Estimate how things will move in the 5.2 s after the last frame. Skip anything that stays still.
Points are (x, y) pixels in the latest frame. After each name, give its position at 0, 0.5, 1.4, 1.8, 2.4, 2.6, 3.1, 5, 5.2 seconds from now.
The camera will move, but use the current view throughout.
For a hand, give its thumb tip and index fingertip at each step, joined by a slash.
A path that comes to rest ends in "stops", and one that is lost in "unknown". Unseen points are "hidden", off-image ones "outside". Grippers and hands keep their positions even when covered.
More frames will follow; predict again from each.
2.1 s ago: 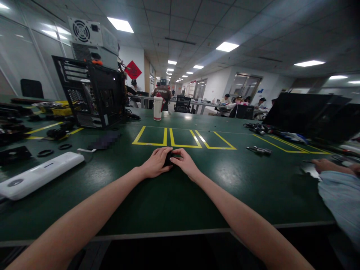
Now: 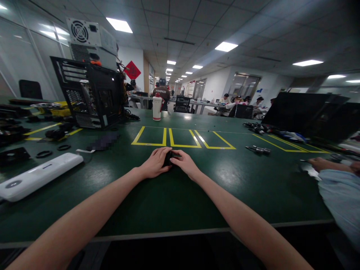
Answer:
black threaded ring: (172, 157) (172, 157) (172, 158) (173, 157) (175, 158) (177, 159) (180, 163) hidden hidden
right hand: (171, 160)/(171, 152) (172, 161)/(171, 151) (172, 163)/(171, 153) (172, 160)/(172, 152) (174, 165)/(174, 154) (174, 164)/(173, 155) (176, 169)/(175, 157) unknown

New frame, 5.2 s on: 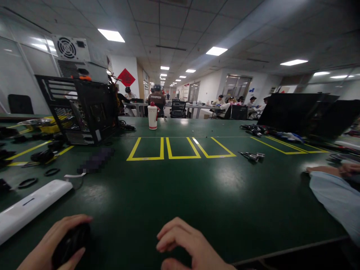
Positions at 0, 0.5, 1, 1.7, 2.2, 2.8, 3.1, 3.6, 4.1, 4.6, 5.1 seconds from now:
black round housing: hidden hidden (141, 192) (164, 171) (167, 175) (166, 178) stops
black threaded ring: hidden hidden hidden (169, 171) (172, 175) (171, 177) stops
right hand: outside/(154, 255) (211, 200)/(207, 200) unknown

